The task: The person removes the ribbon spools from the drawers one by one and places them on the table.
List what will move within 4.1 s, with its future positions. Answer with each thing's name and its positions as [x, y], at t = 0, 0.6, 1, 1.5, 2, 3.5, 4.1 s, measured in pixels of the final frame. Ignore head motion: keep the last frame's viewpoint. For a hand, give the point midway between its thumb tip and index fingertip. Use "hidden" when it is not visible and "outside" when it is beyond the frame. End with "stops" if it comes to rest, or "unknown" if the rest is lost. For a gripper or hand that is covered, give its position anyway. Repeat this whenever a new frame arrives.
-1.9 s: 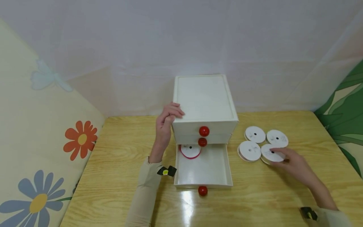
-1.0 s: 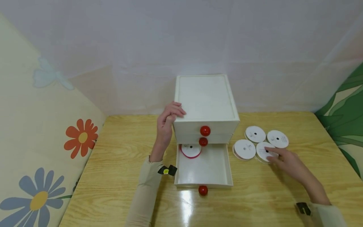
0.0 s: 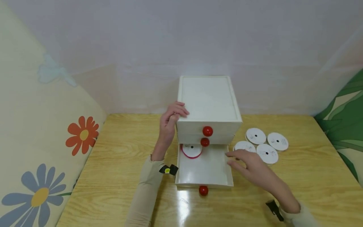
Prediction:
red ribbon spool: [192, 148] [192, 148] [191, 152] [191, 158] [190, 157] [192, 161] [201, 162]
right hand: [221, 159] [192, 169] [190, 166] [189, 165] [189, 167] [185, 166] [196, 166]

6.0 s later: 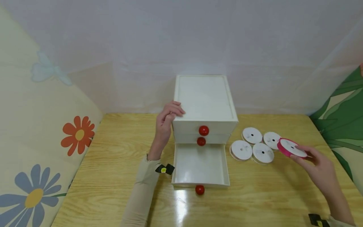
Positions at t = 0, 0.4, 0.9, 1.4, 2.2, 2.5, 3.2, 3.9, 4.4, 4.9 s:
red ribbon spool: [293, 148] [291, 153] [290, 157] [289, 159] [288, 157] stops
white drawer with red knob: [200, 165] [200, 165] [200, 165] [200, 165] [200, 165] [200, 165] [200, 165] [200, 164] [201, 159] [201, 150]
right hand: [288, 152] [287, 156] [287, 159] [281, 163] [270, 153] [251, 157] [208, 186] [192, 192] [194, 186] [194, 174]

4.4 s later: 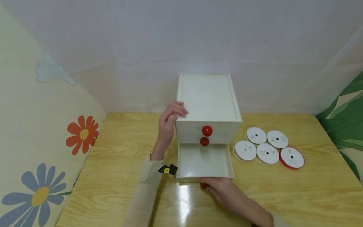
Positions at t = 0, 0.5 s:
white drawer with red knob: [204, 160] [204, 150]
right hand: [197, 186] [197, 174]

